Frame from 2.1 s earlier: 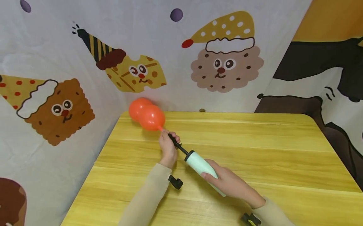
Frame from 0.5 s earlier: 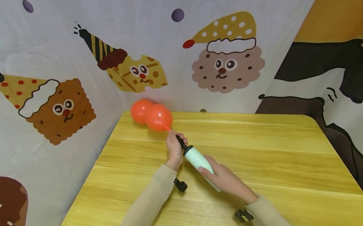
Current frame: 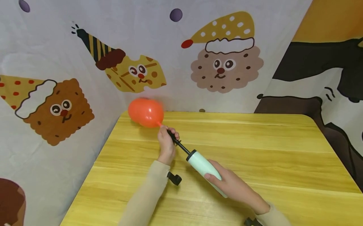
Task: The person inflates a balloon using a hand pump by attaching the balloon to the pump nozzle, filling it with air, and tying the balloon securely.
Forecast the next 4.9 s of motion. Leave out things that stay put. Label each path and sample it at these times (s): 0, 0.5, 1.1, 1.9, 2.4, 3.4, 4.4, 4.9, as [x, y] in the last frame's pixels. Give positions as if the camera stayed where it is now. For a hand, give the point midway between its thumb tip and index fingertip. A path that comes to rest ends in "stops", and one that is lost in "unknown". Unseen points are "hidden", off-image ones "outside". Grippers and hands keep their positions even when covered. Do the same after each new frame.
red balloon: [150, 114] [148, 114] [158, 114] [146, 110] [159, 113] [143, 111] [148, 110] [137, 113]
mint green hand pump: [202, 167] [206, 170] [197, 160] [208, 170] [198, 159] [211, 171] [198, 160] [208, 172]
left hand: [166, 127] [165, 127] [175, 128] [163, 124] [175, 129] [162, 125] [164, 124] [156, 124]
right hand: [206, 168] [208, 170] [200, 161] [211, 170] [200, 158] [212, 173] [201, 162] [211, 173]

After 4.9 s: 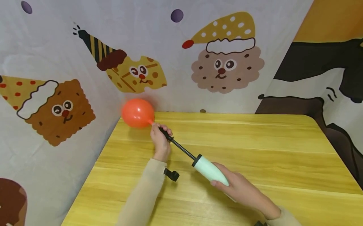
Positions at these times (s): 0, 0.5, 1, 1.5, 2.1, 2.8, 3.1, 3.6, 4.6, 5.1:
red balloon: [138, 114] [155, 114] [152, 111] [137, 112] [155, 116] [140, 112] [141, 110] [157, 114] [142, 112] [157, 116]
mint green hand pump: [209, 172] [199, 161] [199, 161] [208, 171] [197, 161] [210, 170] [210, 170] [199, 160] [210, 172] [198, 161]
left hand: [157, 125] [173, 130] [167, 125] [157, 125] [171, 131] [159, 124] [161, 125] [174, 130] [162, 127] [174, 132]
right hand: [212, 173] [201, 162] [202, 162] [210, 173] [198, 162] [213, 171] [213, 171] [200, 161] [212, 172] [200, 162]

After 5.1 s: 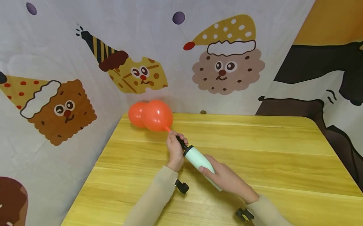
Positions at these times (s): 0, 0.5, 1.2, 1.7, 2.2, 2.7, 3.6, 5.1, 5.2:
red balloon: [158, 116] [151, 112] [149, 115] [156, 116] [155, 109] [146, 107] [156, 113] [157, 107] [160, 105]
mint green hand pump: [199, 162] [204, 166] [203, 168] [200, 164] [198, 160] [212, 172] [199, 162] [215, 168] [223, 166]
left hand: [174, 133] [168, 128] [165, 129] [174, 131] [171, 126] [164, 122] [174, 129] [177, 124] [178, 124]
right hand: [200, 162] [207, 166] [207, 169] [202, 163] [202, 161] [215, 173] [202, 162] [221, 168] [228, 167]

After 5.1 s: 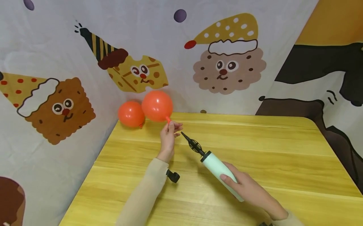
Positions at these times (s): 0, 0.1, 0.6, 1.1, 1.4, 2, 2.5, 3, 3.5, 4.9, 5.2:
red balloon: [157, 106] [160, 104] [172, 116] [182, 116] [185, 119] [185, 120] [187, 119] [199, 119] [205, 121] [208, 122] [201, 129]
mint green hand pump: [216, 168] [224, 167] [249, 157] [264, 154] [266, 154] [266, 155] [265, 153] [269, 157] stops
left hand: [177, 123] [178, 124] [185, 131] [192, 137] [195, 138] [196, 139] [197, 140] [206, 144] [212, 148] [206, 141] [207, 142]
right hand: [222, 169] [229, 167] [256, 159] [271, 160] [274, 160] [273, 157] [264, 151] [223, 143] [208, 141] [212, 145] [211, 151]

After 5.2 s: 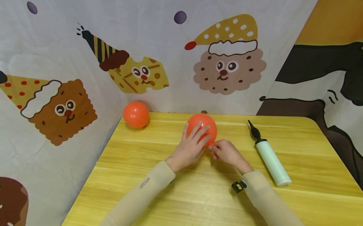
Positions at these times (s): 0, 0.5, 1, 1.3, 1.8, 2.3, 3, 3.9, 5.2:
red balloon: [201, 129] [194, 136] [175, 133] [180, 137] [180, 139] [182, 139] [171, 135] [184, 145] [200, 169]
left hand: [208, 142] [209, 148] [191, 141] [194, 147] [199, 144] [205, 153] [193, 141] [202, 145] [213, 149]
right hand: [212, 151] [208, 156] [207, 154] [204, 154] [206, 154] [206, 154] [216, 156] [233, 124] [221, 119]

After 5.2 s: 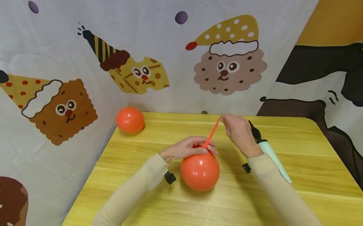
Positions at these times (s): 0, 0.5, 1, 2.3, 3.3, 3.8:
red balloon: [200, 169] [203, 153] [200, 152] [197, 150] [202, 167] [201, 168]
left hand: [213, 150] [201, 126] [205, 127] [208, 141] stops
right hand: [222, 119] [213, 132] [214, 142] [210, 143] stops

